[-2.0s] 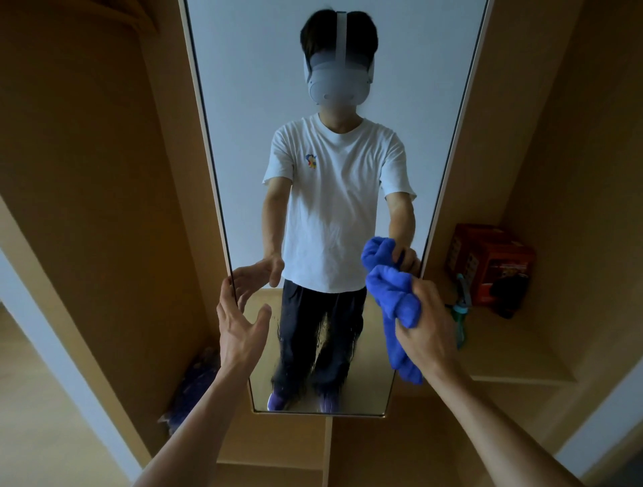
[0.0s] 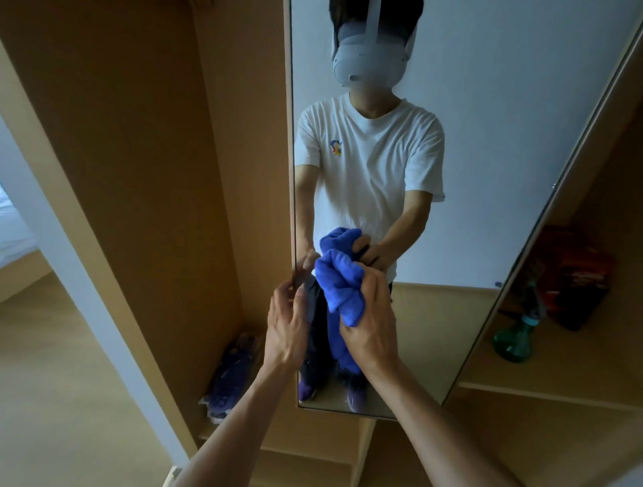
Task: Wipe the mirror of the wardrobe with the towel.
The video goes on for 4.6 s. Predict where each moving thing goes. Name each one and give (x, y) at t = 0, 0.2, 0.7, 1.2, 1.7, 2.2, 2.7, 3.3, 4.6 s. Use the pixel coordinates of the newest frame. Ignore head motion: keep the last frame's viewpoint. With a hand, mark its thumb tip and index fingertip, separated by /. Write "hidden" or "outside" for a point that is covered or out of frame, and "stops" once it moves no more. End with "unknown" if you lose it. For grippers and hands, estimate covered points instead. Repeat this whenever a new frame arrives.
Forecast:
blue towel: (341, 291) (389, 294) (495, 303) (481, 301) (368, 294) (332, 320) (328, 361) (341, 343) (408, 329)
left hand: (301, 288)/(305, 282) (299, 291)/(297, 282) (302, 293)/(293, 282) (293, 295)/(293, 278) (283, 296)/(295, 287) (273, 295)/(300, 298) (277, 296)/(298, 299) (280, 308)/(297, 304) (323, 353)/(293, 321)
right hand: (341, 306)/(349, 269) (388, 281)/(389, 285) (492, 315)/(516, 293) (479, 290)/(483, 295) (366, 303)/(376, 284) (319, 319)/(319, 288) (312, 368)/(307, 337) (332, 336)/(327, 312) (397, 326)/(389, 297)

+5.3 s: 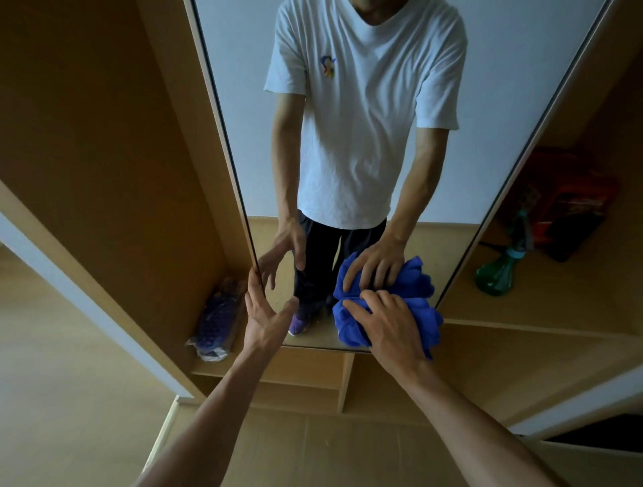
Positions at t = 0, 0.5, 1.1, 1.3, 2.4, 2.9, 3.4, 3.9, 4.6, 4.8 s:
blue towel: (382, 319) (426, 266) (419, 320) (430, 302) (431, 311) (435, 294) (349, 290) (259, 288) (371, 295) (414, 299)
left hand: (296, 298)/(252, 268) (302, 301)/(254, 270) (297, 304)/(252, 273) (297, 305)/(253, 274) (291, 307)/(256, 274) (288, 304)/(260, 267) (273, 311)/(269, 270) (249, 273)/(271, 292) (266, 289)/(258, 270) (276, 301)/(259, 271)
right hand: (365, 321)/(351, 295) (414, 259)/(406, 230) (402, 320)/(386, 297) (420, 299)/(408, 272) (434, 312)/(437, 301) (436, 278)/(433, 293) (358, 279)/(344, 294) (246, 291)/(261, 277) (374, 279)/(373, 296) (418, 288)/(414, 291)

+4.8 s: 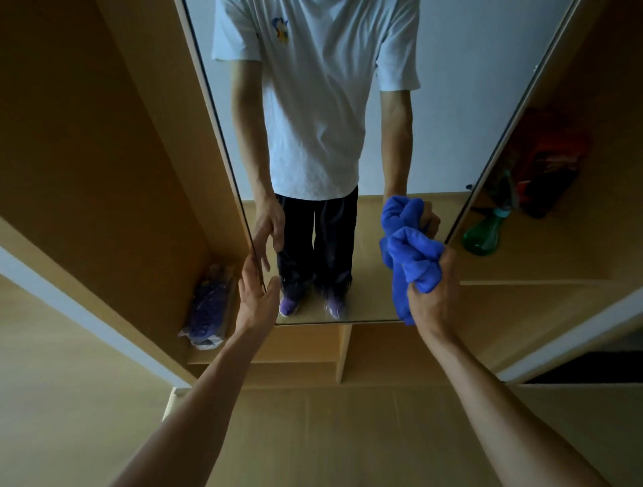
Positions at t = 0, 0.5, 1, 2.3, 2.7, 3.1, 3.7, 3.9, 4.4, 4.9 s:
blue towel: (414, 264) (431, 265) (335, 268) (280, 276) (285, 283) (285, 291) (297, 278) (299, 258) (325, 313) (370, 269)
left hand: (275, 279)/(254, 252) (279, 299)/(255, 252) (265, 306)/(259, 261) (262, 288)/(266, 272) (255, 285)/(268, 281) (251, 285)/(271, 287) (253, 294)/(270, 294) (250, 296)/(271, 299) (267, 298)/(270, 294) (279, 299)/(265, 282)
right hand: (417, 253)/(413, 256) (425, 269)/(444, 259) (330, 269)/(331, 240) (284, 279)/(281, 273) (284, 280)/(279, 284) (287, 291)/(278, 290) (293, 279)/(284, 270) (295, 255)/(284, 247) (321, 316)/(306, 303) (366, 265)/(354, 252)

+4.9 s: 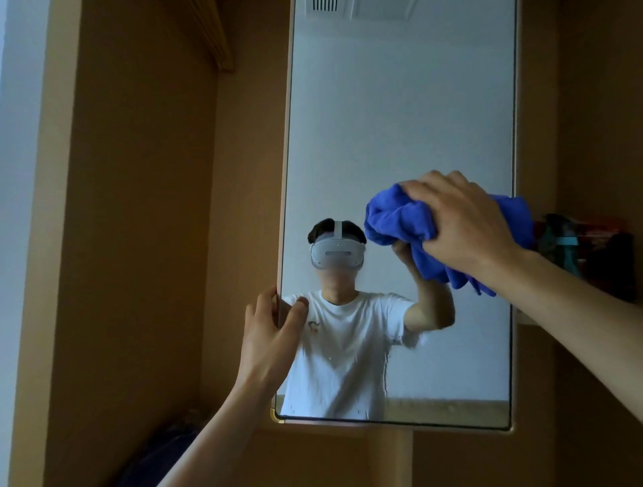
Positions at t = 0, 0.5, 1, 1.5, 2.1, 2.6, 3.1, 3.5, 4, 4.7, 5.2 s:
blue towel: (427, 229) (435, 324) (474, 236) (489, 340) (512, 304) (427, 288) (275, 275) (286, 279) (435, 293) (474, 310) (335, 319)
left hand: (300, 299)/(284, 287) (309, 305)/(281, 291) (311, 305)/(278, 288) (310, 310)/(280, 292) (302, 300)/(295, 303) (283, 303)/(300, 308) (252, 296)/(288, 341) (275, 300)/(299, 315) (274, 321)/(298, 306) (275, 337)/(290, 311) (262, 347)/(293, 341)
right hand: (421, 226)/(404, 194) (418, 323)/(396, 305) (461, 230)/(442, 206) (483, 342)/(460, 304) (517, 291)/(518, 276) (434, 279)/(438, 269) (271, 285)/(296, 258) (294, 289)/(307, 259) (448, 291)/(449, 274) (479, 309)/(479, 281) (318, 315)/(305, 287)

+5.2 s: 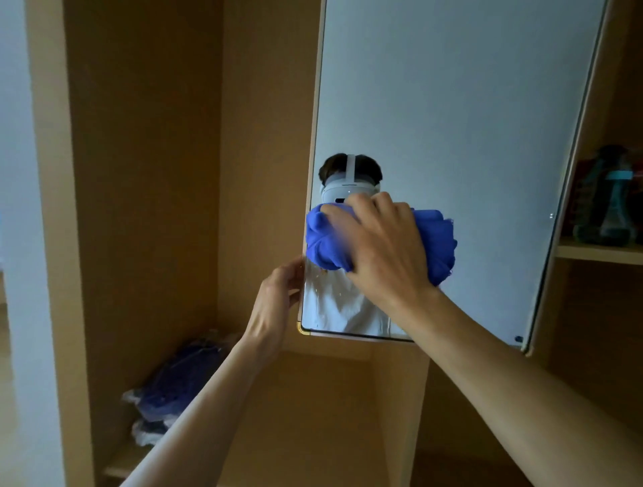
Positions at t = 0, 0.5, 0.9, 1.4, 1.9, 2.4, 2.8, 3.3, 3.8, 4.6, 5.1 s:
blue towel: (367, 241) (355, 324) (365, 329) (407, 291) (420, 331) (455, 306) (466, 344) (504, 283) (501, 347) (513, 356) (545, 319)
left hand: (288, 267)/(320, 263) (293, 260)/(320, 267) (302, 272)/(309, 291) (302, 275)/(307, 297) (301, 279)/(311, 294) (297, 279)/(312, 288) (297, 280)/(307, 291) (298, 280)/(311, 290) (298, 279)/(316, 292) (298, 282)/(312, 290) (298, 283)/(309, 292)
right hand: (350, 236)/(337, 207) (321, 339)/(312, 300) (342, 328)/(323, 305) (393, 288)/(377, 260) (400, 326)/(382, 297) (437, 305)/(420, 276) (438, 341)/(423, 318) (492, 279)/(477, 251) (477, 345)/(463, 318) (516, 367)/(505, 340) (558, 312)/(551, 308)

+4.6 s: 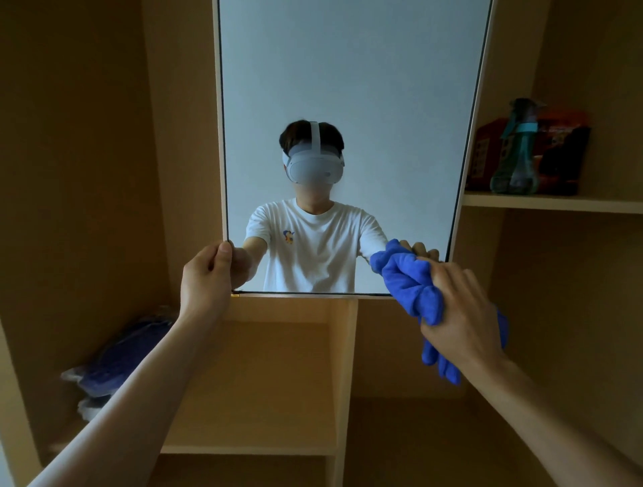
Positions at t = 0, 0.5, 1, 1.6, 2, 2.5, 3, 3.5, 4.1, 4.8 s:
blue towel: (424, 296) (447, 260) (433, 264) (295, 264) (225, 271) (319, 261) (448, 261) (356, 267) (246, 295) (436, 301)
left hand: (222, 244)/(237, 250) (223, 245)/(235, 253) (225, 243)/(243, 249) (215, 242)/(239, 257) (186, 240)/(234, 251) (219, 244)/(237, 251) (216, 247)/(240, 264) (216, 254)/(237, 273) (197, 244)/(242, 258) (216, 254)/(235, 271)
right hand: (428, 306)/(416, 283) (457, 252)/(452, 250) (436, 262)/(444, 259) (296, 266)/(309, 251) (208, 265)/(246, 248) (327, 243)/(333, 238) (455, 250)/(459, 248) (356, 260)/(355, 262) (255, 299)/(260, 265) (432, 316)/(438, 291)

